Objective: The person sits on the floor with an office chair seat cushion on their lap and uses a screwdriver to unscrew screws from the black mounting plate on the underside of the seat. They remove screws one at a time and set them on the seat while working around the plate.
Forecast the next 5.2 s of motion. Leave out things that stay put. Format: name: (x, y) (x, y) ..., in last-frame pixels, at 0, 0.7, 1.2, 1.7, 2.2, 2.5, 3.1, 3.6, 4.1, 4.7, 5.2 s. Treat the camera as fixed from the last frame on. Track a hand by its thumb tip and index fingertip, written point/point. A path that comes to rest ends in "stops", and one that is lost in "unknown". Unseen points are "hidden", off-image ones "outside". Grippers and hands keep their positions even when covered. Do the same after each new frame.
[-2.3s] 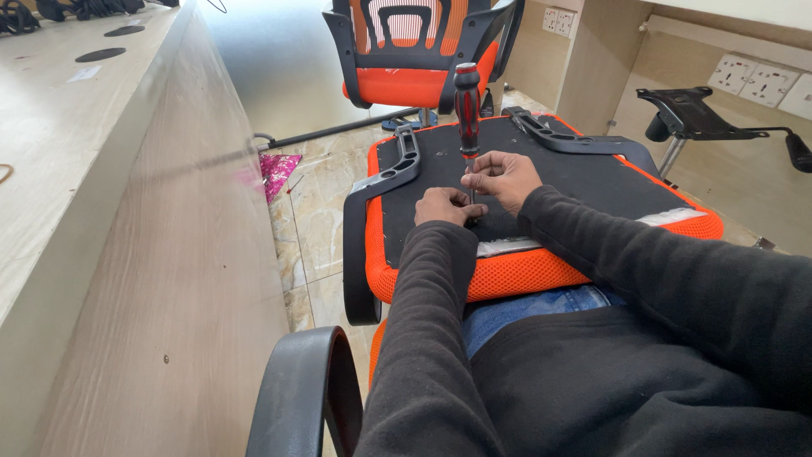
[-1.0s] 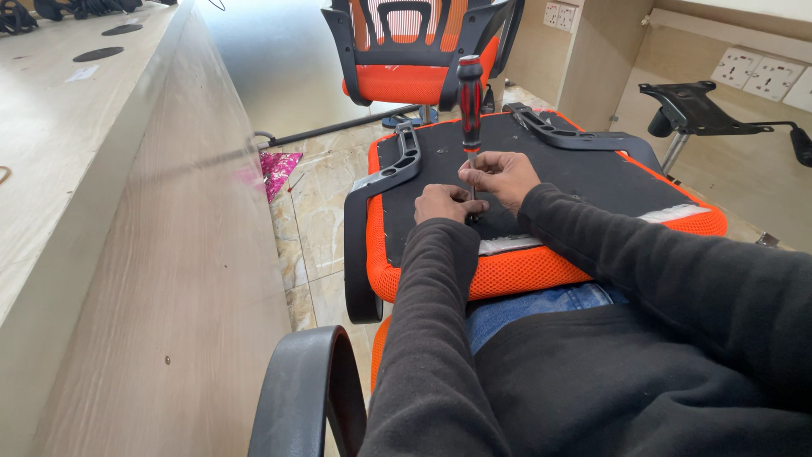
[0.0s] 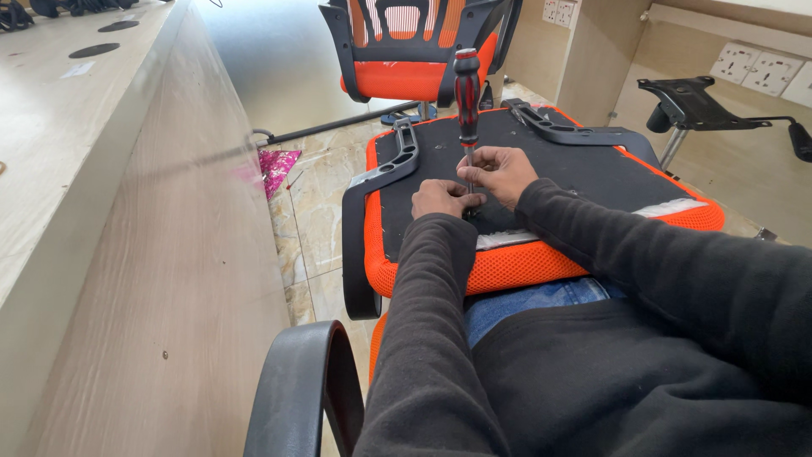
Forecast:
red and black screwdriver: (468, 127) (467, 128) (470, 126) (469, 125) (470, 125) (473, 124) (469, 125) (401, 165) (413, 168) stops
left hand: (481, 200)/(468, 196) (485, 197)/(471, 194) (483, 195)/(474, 185) (481, 193)/(473, 189) (482, 194)/(475, 187) (482, 197)/(468, 191) (482, 180)/(472, 186) (420, 168)/(425, 188) (430, 178)/(433, 195) stops
right hand: (464, 173)/(463, 166) (466, 170)/(469, 163) (468, 168)/(467, 164) (468, 166)/(463, 163) (469, 167)/(466, 163) (466, 168)/(466, 163) (466, 165)/(463, 162) (458, 207)/(457, 201) (465, 209)/(462, 202) stops

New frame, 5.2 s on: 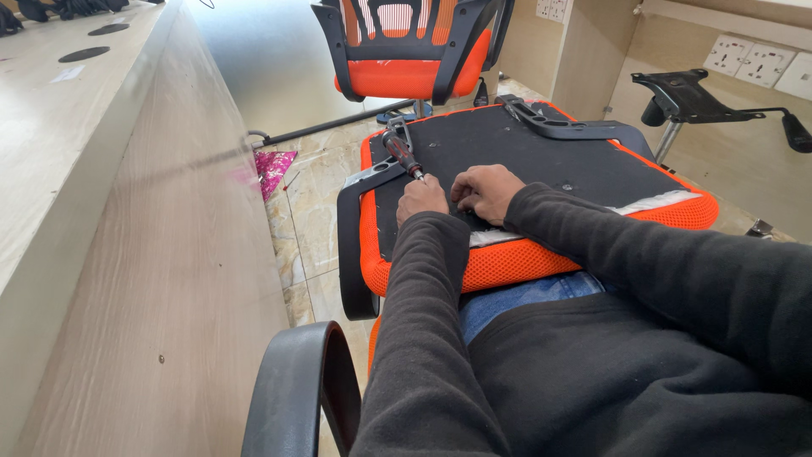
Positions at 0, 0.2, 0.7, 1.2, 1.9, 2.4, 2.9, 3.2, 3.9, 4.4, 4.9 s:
left hand: (427, 175)/(427, 191) (425, 174)/(427, 190) (426, 174)/(428, 191) (428, 176)/(432, 195) (428, 177)/(429, 193) (430, 176)/(440, 196) (430, 177)/(441, 197) (429, 178)/(438, 197) (432, 177)/(442, 198) (431, 177)/(435, 195) (433, 181)/(444, 201)

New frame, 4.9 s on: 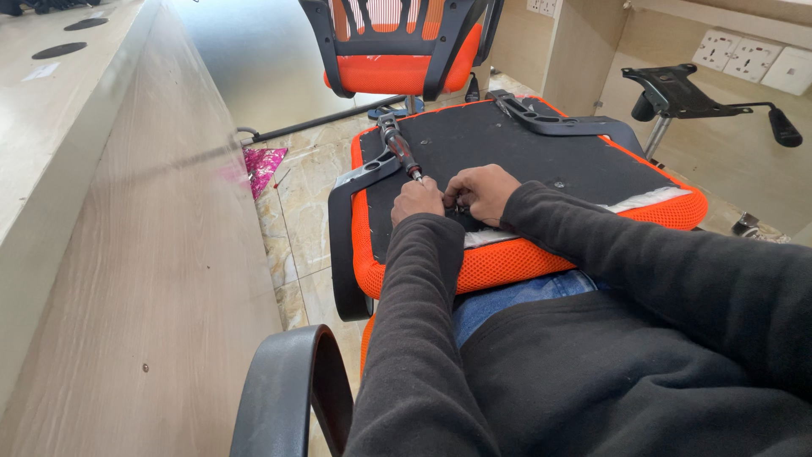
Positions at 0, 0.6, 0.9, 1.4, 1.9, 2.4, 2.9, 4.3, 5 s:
red and black screwdriver: (410, 164) (411, 164) (411, 164) (411, 164) (412, 163) (417, 165) (424, 166) (443, 169) (464, 158)
left hand: (426, 179)/(438, 199) (426, 178)/(436, 196) (428, 177)/(439, 196) (427, 177)/(435, 196) (428, 176)/(435, 195) (432, 177)/(427, 193) (437, 180)/(432, 195) (442, 183)/(436, 196) (468, 168)/(458, 168)
right hand: (463, 203)/(447, 201) (463, 202)/(448, 200) (456, 200)/(457, 194) (456, 200)/(456, 194) (457, 204)/(454, 195) (458, 203)/(451, 192) (460, 202)/(452, 192) (460, 196)/(452, 191) (470, 165)/(466, 165)

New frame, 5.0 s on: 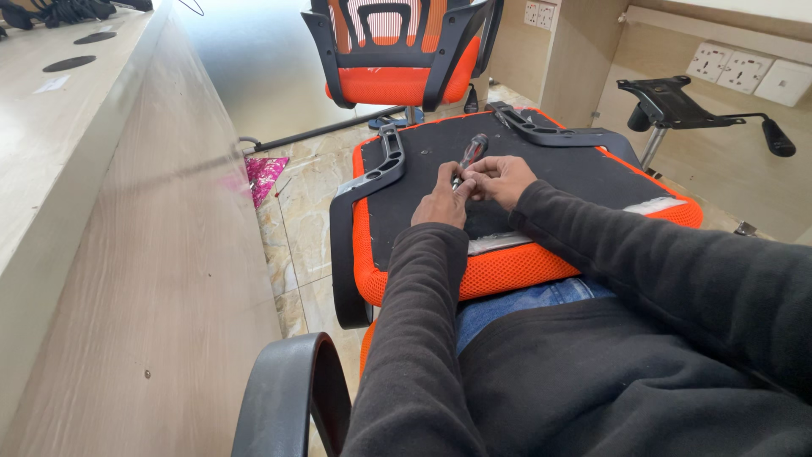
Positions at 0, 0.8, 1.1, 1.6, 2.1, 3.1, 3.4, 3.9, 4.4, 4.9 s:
red and black screwdriver: (463, 169) (460, 173) (459, 174) (454, 158) (445, 162) (423, 165) (401, 174) (408, 185) stops
small metal screw: (458, 201) (459, 186) (431, 180) (426, 172) (419, 177) (413, 174) hidden hidden hidden hidden
left hand: (468, 179)/(457, 178) (463, 184)/(459, 192) (438, 169)/(444, 181) (430, 161)/(446, 169) (424, 168)/(442, 179) (420, 169)/(431, 189) (404, 182)/(414, 199) (409, 189)/(417, 202) (412, 193)/(410, 202) (421, 194)/(420, 202)
right hand: (469, 175)/(465, 175) (465, 176)/(464, 178) (466, 184)/(465, 192) (459, 185)/(456, 182) (452, 212)/(455, 194) (458, 207)/(461, 204) (460, 207)/(455, 202) (456, 202)/(453, 198) (465, 212)/(458, 206) (451, 216)/(458, 209)

